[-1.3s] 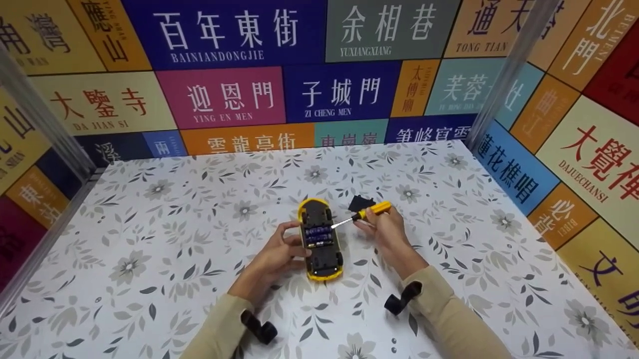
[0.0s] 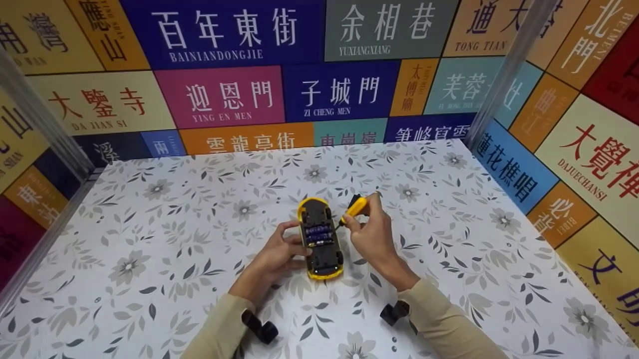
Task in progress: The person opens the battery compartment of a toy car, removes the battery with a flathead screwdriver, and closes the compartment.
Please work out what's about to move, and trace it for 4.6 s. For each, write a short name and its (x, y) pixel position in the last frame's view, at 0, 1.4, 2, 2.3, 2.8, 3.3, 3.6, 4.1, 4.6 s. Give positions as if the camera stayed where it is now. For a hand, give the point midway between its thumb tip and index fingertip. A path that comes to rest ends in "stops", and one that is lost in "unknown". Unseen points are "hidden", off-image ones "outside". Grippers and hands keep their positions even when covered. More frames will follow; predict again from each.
yellow-handled screwdriver: (350, 212) (363, 209) (354, 214) (350, 218) (355, 215) (361, 217) (369, 209) (373, 202) (384, 195)
right hand: (357, 207) (370, 199) (359, 207) (355, 212) (363, 206) (372, 204) (379, 197) (382, 190) (389, 182)

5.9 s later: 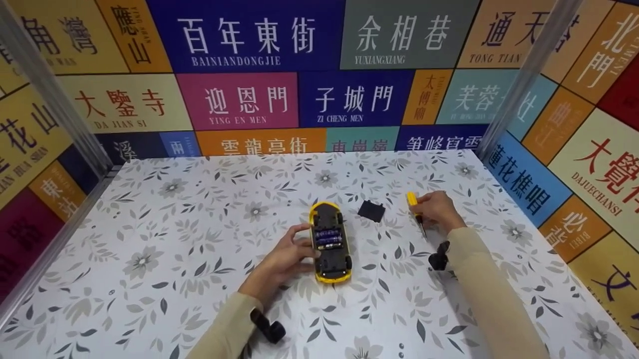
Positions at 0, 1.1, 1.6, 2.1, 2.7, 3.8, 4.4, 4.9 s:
yellow toy car: (329, 242) (330, 245) (331, 235) (327, 233) (333, 226) (335, 209) (334, 217) (334, 221)
purple battery: (329, 233) (329, 233) (333, 225) (331, 224) (339, 219) (340, 206) (338, 214) (339, 219)
purple battery: (329, 239) (329, 239) (331, 230) (328, 229) (334, 222) (334, 207) (332, 215) (333, 220)
black and gold battery: (329, 246) (329, 246) (329, 235) (324, 234) (329, 226) (328, 209) (326, 216) (327, 220)
left hand: (321, 236) (324, 233) (321, 223) (316, 218) (316, 211) (308, 208) (306, 213) (307, 217)
right hand: (419, 201) (397, 195) (372, 199) (363, 197) (367, 196) (380, 195) (377, 193) (355, 205)

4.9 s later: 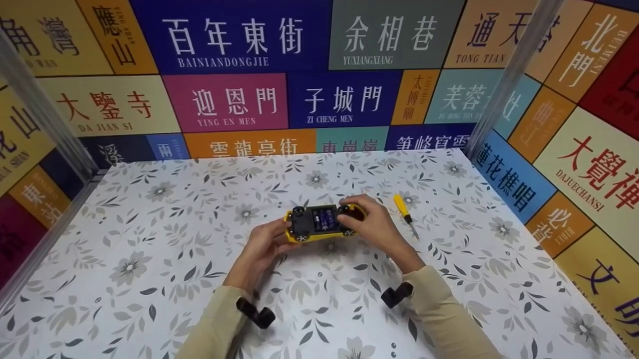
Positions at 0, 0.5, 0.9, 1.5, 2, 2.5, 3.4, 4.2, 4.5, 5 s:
yellow toy car: (324, 221) (325, 228) (325, 231) stops
purple battery: (329, 219) (330, 226) (330, 229) (329, 232) (329, 231) (330, 234) (366, 215) (380, 231) (380, 232) (371, 231)
right hand: (345, 205) (337, 220) (336, 224) (337, 224) (335, 229) (335, 238) (370, 200) (382, 216) (381, 217) (375, 206)

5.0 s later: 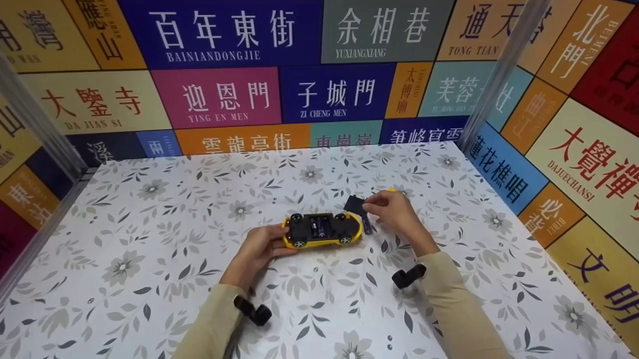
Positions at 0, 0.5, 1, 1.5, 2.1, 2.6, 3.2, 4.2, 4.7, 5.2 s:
purple battery: (321, 227) (321, 227) (321, 226) (320, 228) (321, 227) (323, 230) (322, 225) (367, 203) (374, 209) (374, 223)
right hand: (370, 200) (342, 206) (326, 222) (324, 224) (324, 223) (326, 234) (328, 218) (372, 187) (377, 193) (378, 208)

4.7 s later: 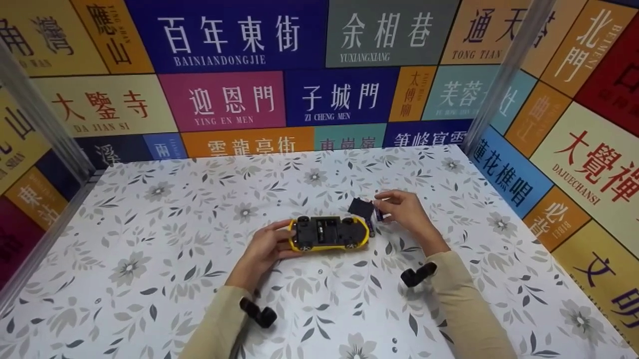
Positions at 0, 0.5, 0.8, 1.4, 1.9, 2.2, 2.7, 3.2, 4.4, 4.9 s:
purple battery: (378, 211) (378, 225) stops
right hand: (381, 196) (382, 210) (380, 213) (379, 214) (380, 203) (365, 204) (336, 222) (325, 225) stops

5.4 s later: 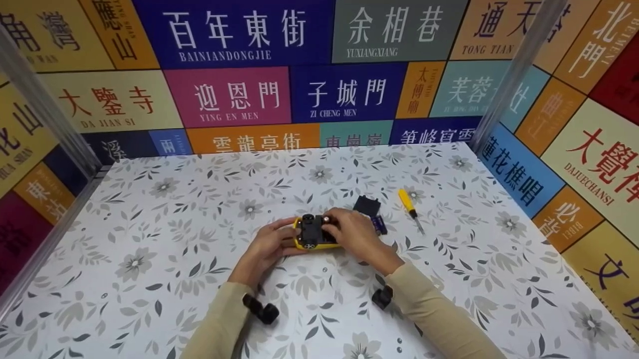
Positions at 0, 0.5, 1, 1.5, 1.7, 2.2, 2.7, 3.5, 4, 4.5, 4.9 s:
yellow toy car: (332, 232) (334, 232) (334, 231) (334, 232) (334, 232) (335, 232) (335, 232) (335, 232) (334, 229) (327, 218) (320, 206)
black and gold battery: (326, 222) (337, 205) (367, 194) (383, 195) (385, 199) (386, 213) (383, 217) (384, 218) (385, 217) hidden hidden
left hand: (306, 221) (305, 220) (305, 220) (305, 220) (305, 220) (306, 220) (306, 221) (306, 220) (305, 218) (299, 211) (291, 206)
right hand: (328, 218) (341, 199) (368, 182) (389, 186) (391, 190) (391, 201) (389, 205) (393, 203) (392, 194) (382, 192) (371, 191)

